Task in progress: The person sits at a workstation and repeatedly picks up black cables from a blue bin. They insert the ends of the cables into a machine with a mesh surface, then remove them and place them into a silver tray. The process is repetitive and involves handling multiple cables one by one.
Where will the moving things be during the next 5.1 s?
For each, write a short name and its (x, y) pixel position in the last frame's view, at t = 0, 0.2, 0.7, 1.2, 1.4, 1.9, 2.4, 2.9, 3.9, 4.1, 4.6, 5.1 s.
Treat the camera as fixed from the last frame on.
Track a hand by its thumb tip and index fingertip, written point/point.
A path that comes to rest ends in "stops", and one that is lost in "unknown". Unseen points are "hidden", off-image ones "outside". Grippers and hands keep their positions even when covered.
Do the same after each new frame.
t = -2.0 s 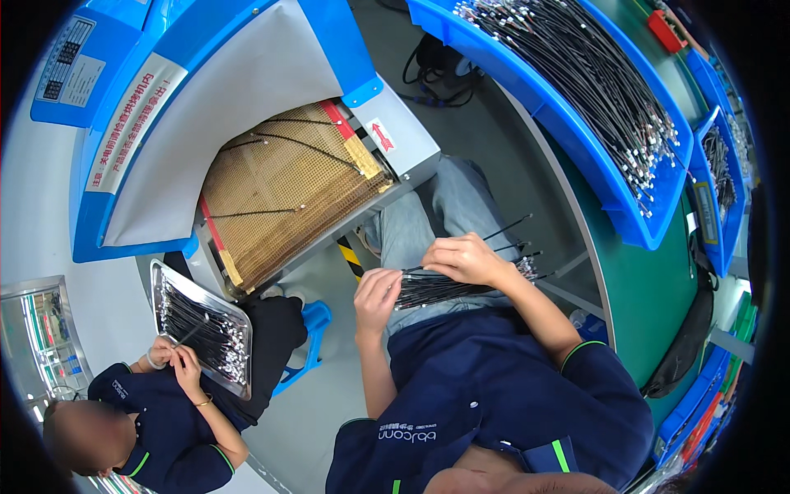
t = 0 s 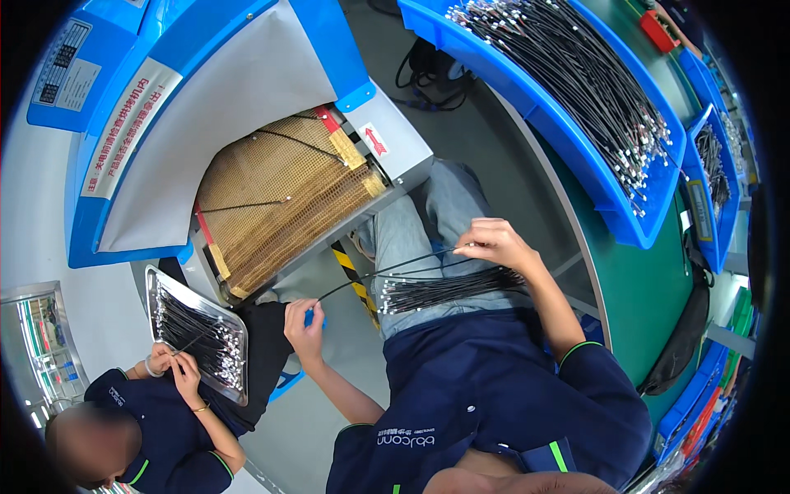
black cable with metal ends: (383, 270) (384, 272) (346, 242) (291, 174) (289, 173) (304, 163) stops
black cable with metal ends: (447, 266) (447, 266) (447, 266) (447, 266) (447, 266) (440, 267) (461, 257) (461, 249) (461, 249) (445, 249) (402, 252) (403, 257)
left hand: (317, 304)/(313, 302) (314, 304)/(310, 302) (288, 247)/(285, 244) (259, 176)/(255, 173) (258, 174)/(254, 166) (357, 255)/(358, 245) (398, 278)/(398, 273) (400, 273)/(399, 268) (398, 276)/(397, 271) (384, 279)/(381, 276) (334, 292)/(330, 290) (327, 294)/(324, 291)
right hand: (459, 254)/(461, 246) (458, 257)/(461, 248) (443, 244)/(446, 235) (376, 208)/(378, 196) (376, 209)/(378, 197) (451, 272)/(449, 265) (439, 268)/(434, 260) (436, 266)/(432, 260) (437, 264)/(433, 257) (443, 258)/(445, 251) (464, 236)/(464, 230) (466, 247)/(467, 241)

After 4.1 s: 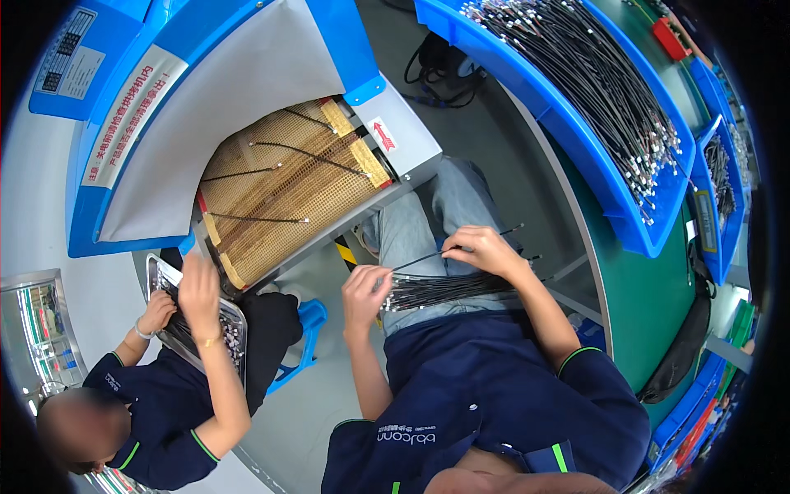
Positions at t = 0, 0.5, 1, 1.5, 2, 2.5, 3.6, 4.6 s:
black cable with metal ends: (451, 248) (406, 250) (407, 255) (379, 239) (313, 178) (307, 157) stops
left hand: (387, 276)/(384, 272) (335, 287)/(332, 285) (329, 289)/(326, 286) (302, 259)/(300, 257) (259, 181)/(257, 178) (280, 216)/(275, 206) (410, 275)/(406, 267) (410, 274)/(408, 268)
right hand: (447, 256)/(449, 249) (469, 235)/(470, 229) (471, 246)/(472, 240) (458, 237)/(458, 230) (387, 205)/(390, 197) (443, 261)/(445, 252) (431, 274)/(429, 266) (440, 263)/(439, 256)

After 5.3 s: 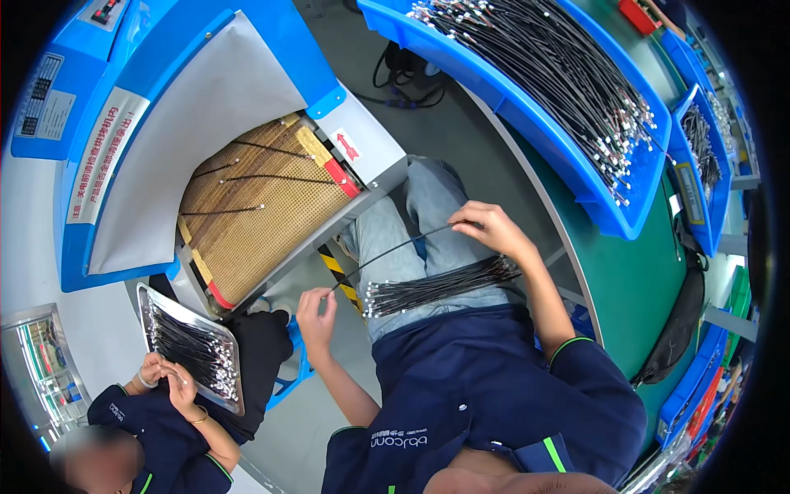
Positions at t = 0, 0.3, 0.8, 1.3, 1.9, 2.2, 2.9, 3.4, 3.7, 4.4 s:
black cable with metal ends: (391, 249) (389, 260) (386, 264) (380, 271) (266, 213) (254, 195) (269, 173) stops
black cable with metal ends: hidden hidden hidden hidden hidden hidden hidden (438, 272) (444, 266) (454, 252)
left hand: (330, 294)/(327, 292) (321, 298)/(318, 295) (317, 301)/(313, 297) (317, 297)/(313, 294) (244, 207)/(240, 203) (234, 194)/(230, 191) (273, 232)/(268, 220) (374, 287)/(374, 273) (378, 289)/(379, 276) (392, 280)/(388, 274)
right hand: (454, 230)/(454, 223) (455, 236)/(456, 228) (455, 238)/(457, 233) (456, 240)/(458, 234) (376, 217)/(378, 211) (351, 207)/(350, 200) (413, 263)/(412, 252) (436, 277)/(437, 272) (438, 273)/(435, 267) (414, 275)/(411, 269)

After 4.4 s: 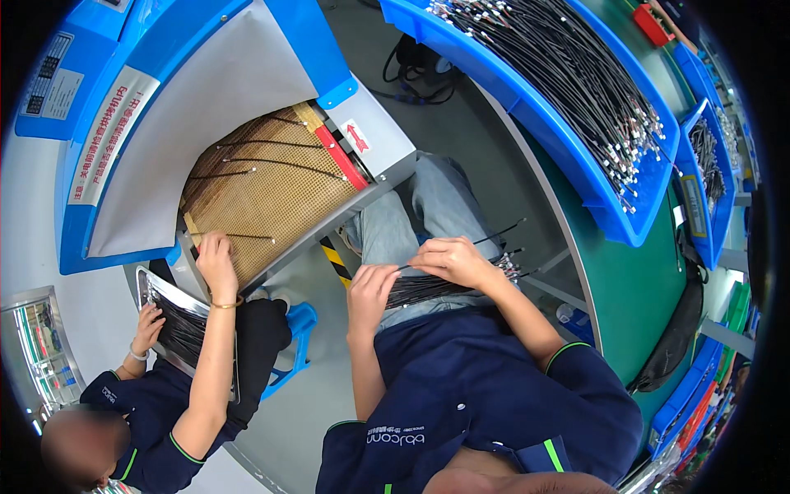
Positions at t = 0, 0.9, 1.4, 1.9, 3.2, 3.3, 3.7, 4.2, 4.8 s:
black cable with metal ends: (459, 248) (457, 249) (447, 247) (399, 247) (387, 260) (383, 258) (332, 222) (282, 170) (288, 159)
left hand: (396, 273)/(393, 267) (394, 276)/(392, 271) (380, 279)/(379, 276) (330, 287)/(327, 283) (308, 291)/(304, 287) (305, 287)/(302, 284) (266, 234)/(263, 231) (239, 182)/(236, 179) (249, 201)/(241, 189)
right hand: (419, 269)/(416, 263) (418, 270)/(415, 263) (428, 264)/(422, 255) (462, 232)/(460, 224) (459, 249)/(460, 243) (457, 248)/(460, 243) (416, 227)/(421, 219) (355, 194)/(357, 186) (403, 230)/(402, 220)

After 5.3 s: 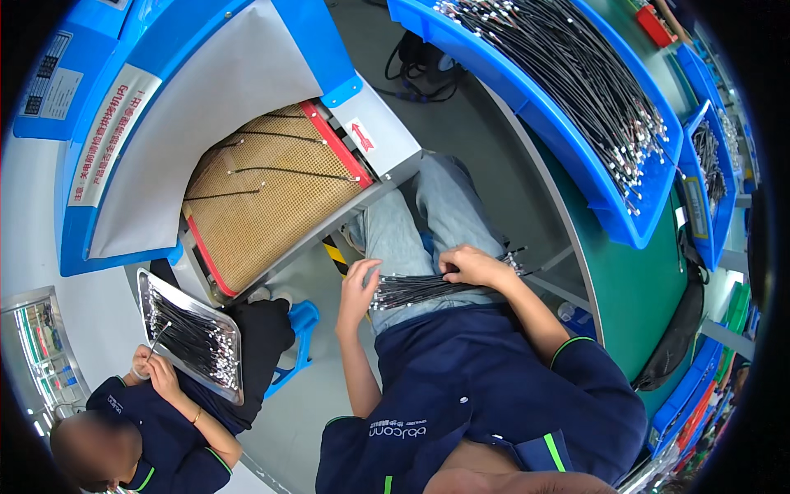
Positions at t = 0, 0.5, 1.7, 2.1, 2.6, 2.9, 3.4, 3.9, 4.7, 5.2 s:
black cable with metal ends: hidden (452, 273) (472, 245) (472, 247) (470, 246) (464, 247) (420, 252) (418, 245) (416, 256) (393, 253)
left hand: (376, 272)/(378, 262) (389, 283)/(389, 272) (405, 277)/(403, 270) (407, 274)/(403, 269) (403, 274)/(400, 269) (400, 272)/(398, 269) (356, 280)/(353, 277) (334, 284)/(330, 282) (325, 291)/(322, 288) (312, 282)/(307, 278)
right hand: (445, 280)/(447, 271) (446, 284)/(450, 276) (420, 273)/(415, 266) (421, 272)/(418, 265) (425, 267)/(424, 261) (424, 268)/(423, 261) (463, 241)/(464, 234) (475, 231)/(476, 226) (475, 248)/(478, 244) (464, 241)/(466, 236)

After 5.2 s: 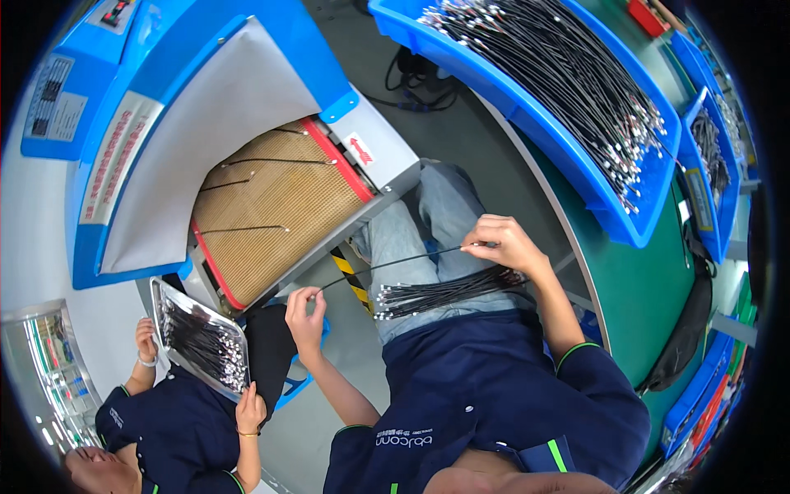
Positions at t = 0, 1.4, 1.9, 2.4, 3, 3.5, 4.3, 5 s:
black cable with metal ends: (390, 263) (291, 179) stops
black cable with metal ends: hidden hidden hidden (461, 281) (478, 260) (479, 254) (475, 258) (439, 261)
left hand: (318, 293)/(314, 290) (324, 255)/(323, 245) (387, 288)/(388, 279) (395, 295)/(396, 286) (407, 292)/(407, 287) (418, 287)/(413, 282) (413, 286)/(413, 282) (374, 293)/(371, 288)
right hand: (465, 248)/(467, 243) (449, 272)/(449, 265) (453, 287)/(452, 279) (459, 292)/(460, 284) (443, 281)/(434, 272) (430, 287)/(426, 278) (434, 279)/(432, 273) (445, 266)/(440, 255)

